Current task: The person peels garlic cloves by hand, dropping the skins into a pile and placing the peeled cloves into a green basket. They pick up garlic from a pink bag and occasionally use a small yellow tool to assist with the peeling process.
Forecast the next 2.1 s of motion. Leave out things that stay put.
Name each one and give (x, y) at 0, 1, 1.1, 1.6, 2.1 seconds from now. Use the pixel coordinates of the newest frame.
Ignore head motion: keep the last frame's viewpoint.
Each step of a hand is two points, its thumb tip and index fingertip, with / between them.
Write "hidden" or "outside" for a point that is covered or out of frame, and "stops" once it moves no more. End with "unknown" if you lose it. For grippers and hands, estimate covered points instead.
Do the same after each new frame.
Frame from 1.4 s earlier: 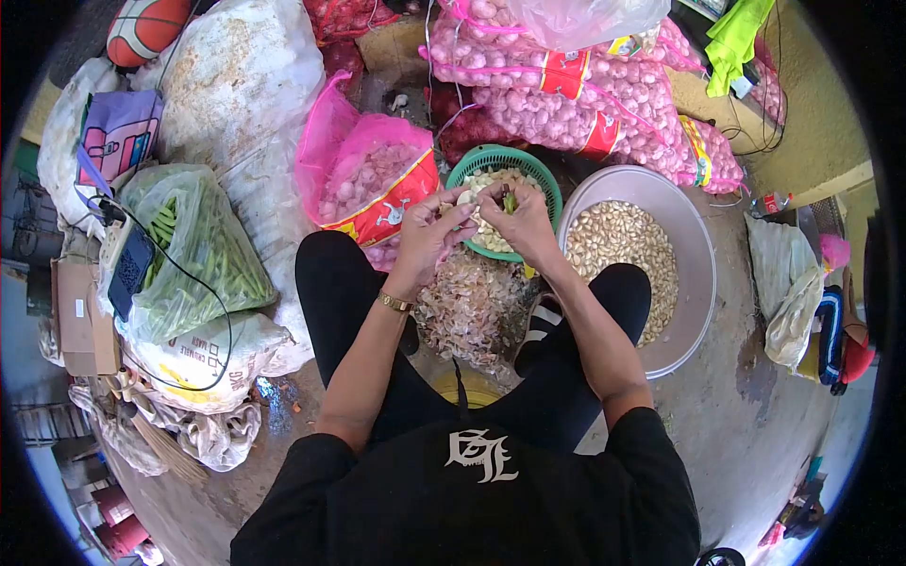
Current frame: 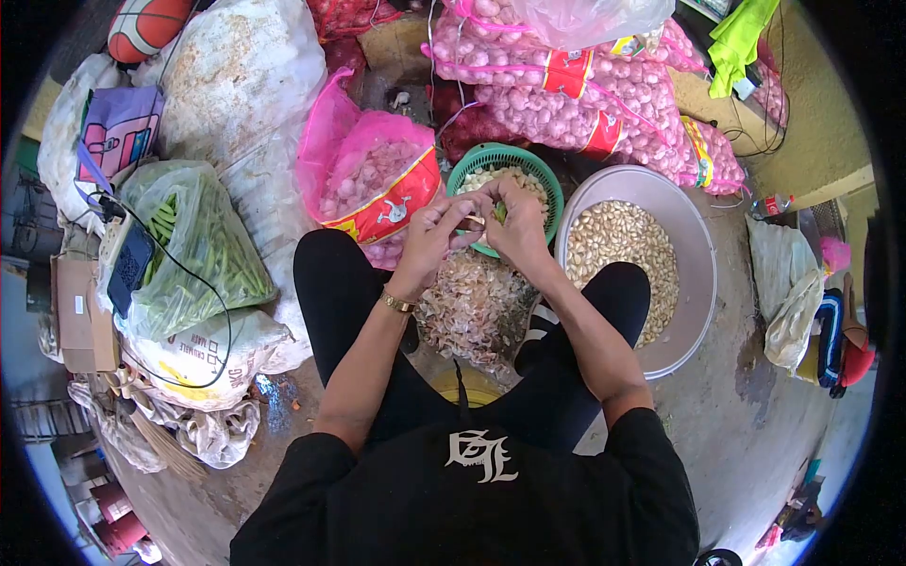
garlic clove: (476, 218) (435, 184) (440, 187) (463, 192) (441, 179)
small yellow peeling knife: (500, 212) (483, 264) (488, 252) (509, 209) (501, 229)
left hand: (464, 201)/(478, 198) (416, 184)/(444, 176) (420, 185)/(446, 175) (457, 194)/(463, 172) (425, 183)/(447, 169)
right hand: (479, 199)/(482, 195) (473, 278)/(468, 272) (469, 268)/(463, 262) (472, 192)/(472, 187) (464, 222)/(467, 218)

